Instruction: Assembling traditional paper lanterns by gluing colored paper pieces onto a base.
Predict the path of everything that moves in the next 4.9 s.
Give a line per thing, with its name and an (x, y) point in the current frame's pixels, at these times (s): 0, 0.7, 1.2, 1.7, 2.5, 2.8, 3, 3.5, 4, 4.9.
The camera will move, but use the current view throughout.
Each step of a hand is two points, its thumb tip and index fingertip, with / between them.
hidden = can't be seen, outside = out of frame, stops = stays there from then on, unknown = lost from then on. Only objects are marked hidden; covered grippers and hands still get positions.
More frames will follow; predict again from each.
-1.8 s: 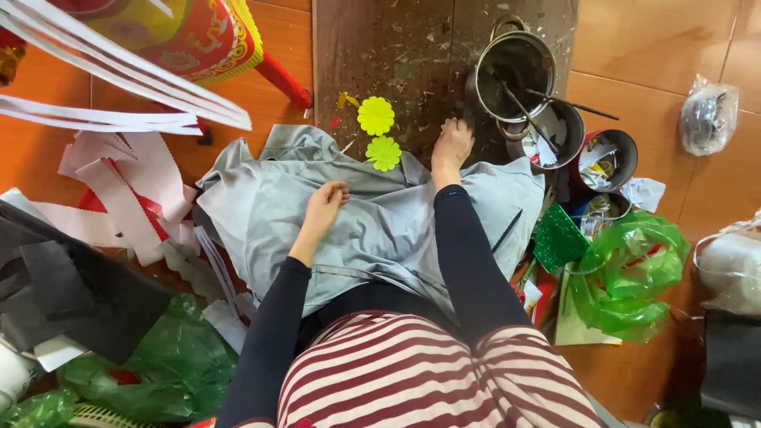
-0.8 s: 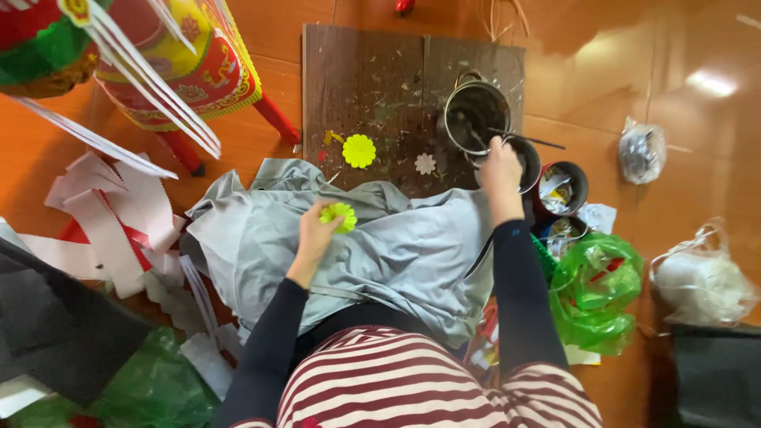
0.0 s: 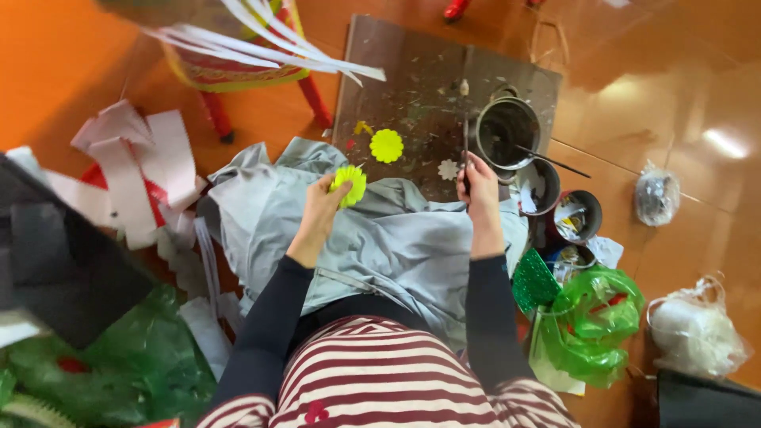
yellow pleated paper flower: (348, 185) (337, 163) (340, 165) (348, 172) (367, 191) (366, 195) (368, 196) (400, 225) (393, 222) (387, 196)
long glue brush: (465, 137) (374, 199) (364, 204) (414, 193) (515, 171) stops
small white paper flower: hidden hidden hidden hidden (450, 166) (436, 172) (430, 173) (409, 184) (406, 184) (386, 191)
left hand: (352, 184)/(353, 178) (321, 158)/(336, 153) (324, 165)/(335, 161) (331, 169)/(342, 166) (349, 187)/(353, 182) (348, 190)/(359, 188) (350, 191)/(361, 191) (390, 224)/(407, 223) (387, 223)/(402, 219) (368, 191)/(380, 190)
right hand: (471, 164)/(462, 159) (403, 229)/(392, 214) (398, 233)/(386, 216) (427, 219)/(415, 198) (474, 164)/(442, 149) (446, 170)/(426, 151) (437, 176)/(421, 156) (415, 186)/(404, 172) (409, 185)/(409, 179) (390, 195)/(398, 186)

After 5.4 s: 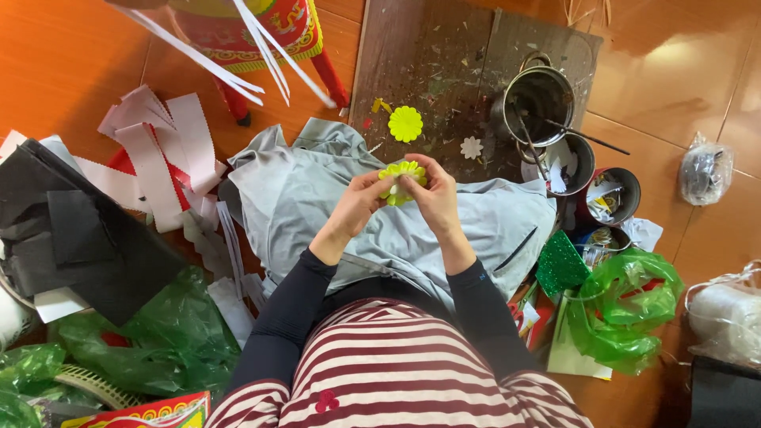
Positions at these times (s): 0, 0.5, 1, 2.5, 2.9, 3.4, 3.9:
yellow pleated paper flower: (402, 182) (395, 181) (397, 183) (383, 175) (368, 149) (364, 147) (372, 157)
long glue brush: (531, 146) (531, 146) (531, 146) (496, 128) (459, 132) (391, 195) (525, 137)
left hand: (385, 178)/(398, 175) (399, 186)/(401, 174) (394, 189)/(392, 174) (368, 170)/(376, 168) (353, 152)/(366, 144) (348, 151)/(360, 146) (351, 153)/(367, 147)
right hand: (402, 178)/(407, 155) (414, 174)/(413, 168) (399, 184)/(399, 176) (478, 154)/(469, 148) (464, 176)/(467, 163) (427, 221)/(420, 206) (534, 172)/(536, 159)

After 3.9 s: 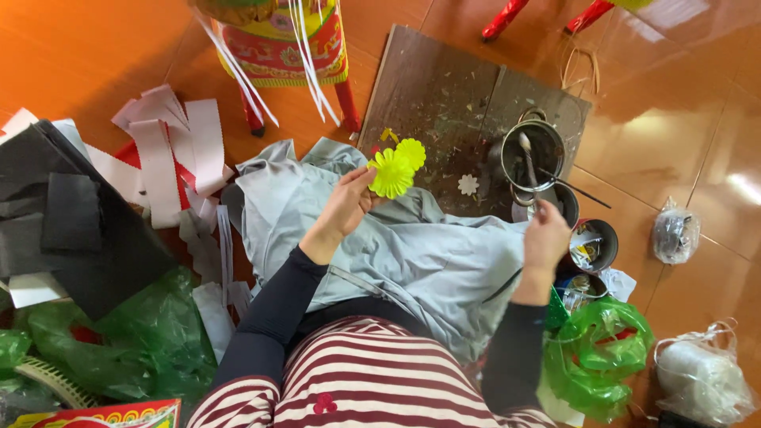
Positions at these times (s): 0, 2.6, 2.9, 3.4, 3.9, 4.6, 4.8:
yellow pleated paper flower: (390, 174) outside outside outside outside outside outside
long glue brush: (530, 174) (543, 211) stops
red paper horse with decorated face: (283, 42) outside (308, 1) (307, 5) (298, 0) outside outside
left hand: (371, 168)/(386, 164) outside outside outside unknown
right hand: (537, 207)/(539, 195) outside outside outside outside outside outside

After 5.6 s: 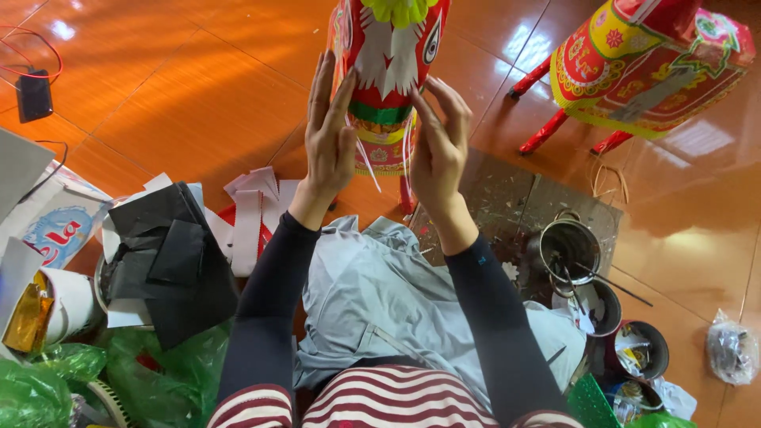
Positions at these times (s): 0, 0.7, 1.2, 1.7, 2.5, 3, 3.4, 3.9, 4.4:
yellow pleated paper flower: (398, 8) (376, 36) (291, 19) hidden hidden hidden hidden hidden hidden
red paper horse with decorated face: (383, 101) (367, 115) (350, 103) (450, 127) outside outside outside (751, 353) (751, 353)
left hand: (350, 123)/(350, 72) (330, 191)/(316, 170) (324, 184)/(319, 180) (415, 220)/(417, 206) (511, 405)/(524, 396) (528, 396)/(538, 389) (527, 397)/(537, 389) (501, 348)/(508, 346) (362, 262)/(351, 264)
right hand: (424, 123)/(415, 92) (398, 195)/(399, 171) (376, 197)/(377, 185) (420, 218)/(423, 209) (731, 328)/(755, 332) (715, 357)/(732, 362) (695, 359)/(713, 368) (666, 275)/(668, 282) (559, 153)/(569, 147)

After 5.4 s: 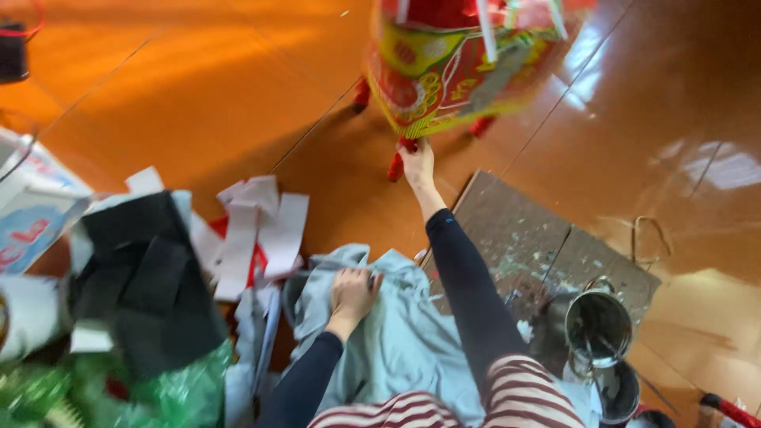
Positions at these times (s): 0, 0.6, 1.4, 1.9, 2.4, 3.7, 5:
long glue brush: (623, 370) (623, 370) (623, 370) (600, 354) (571, 331) (646, 332) outside
red paper horse with plain head: (464, 59) (410, 166) (408, 163) (392, 149) (402, 167) (413, 156) (434, 142)
left hand: (381, 274)/(369, 275) (351, 241)/(324, 220) (344, 264)/(334, 243) (369, 296)/(365, 281) (408, 319)/(404, 268) (413, 300)/(417, 280) (423, 292)/(433, 279)
right hand: (403, 141)/(416, 132) (428, 245)/(425, 233) (480, 265)/(484, 254) (599, 352)/(602, 352) (550, 316)/(547, 315) (616, 276)/(612, 266) outside

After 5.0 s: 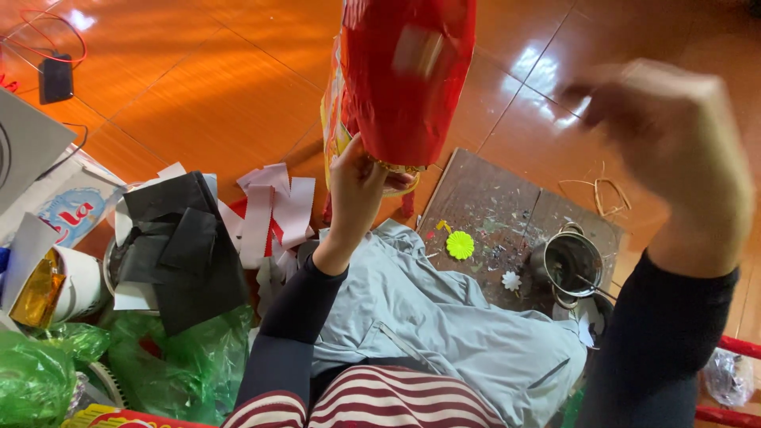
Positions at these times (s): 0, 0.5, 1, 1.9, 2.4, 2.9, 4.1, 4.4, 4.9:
long glue brush: (523, 81) (548, 59) (497, 63) (604, 262) (592, 285) stops
red paper horse with plain head: (392, 95) (393, 94) (391, 98) (366, 124) (360, 147) stops
white fringed paper cutout: hidden hidden hidden hidden hidden (564, 299) (517, 297) (492, 280) (502, 277)
left hand: (386, 154)/(392, 144) (385, 154)/(390, 141) (386, 154)/(391, 141) (378, 169)/(390, 173) unknown
right hand: (596, 110)/(575, 97) (604, 106)/(602, 92) (574, 82)/(563, 90) (604, 280)/(604, 274) (592, 295)/(601, 284) (571, 315)/(570, 310) (525, 294)/(533, 303) (603, 407)/(558, 381) (507, 273)/(521, 273)

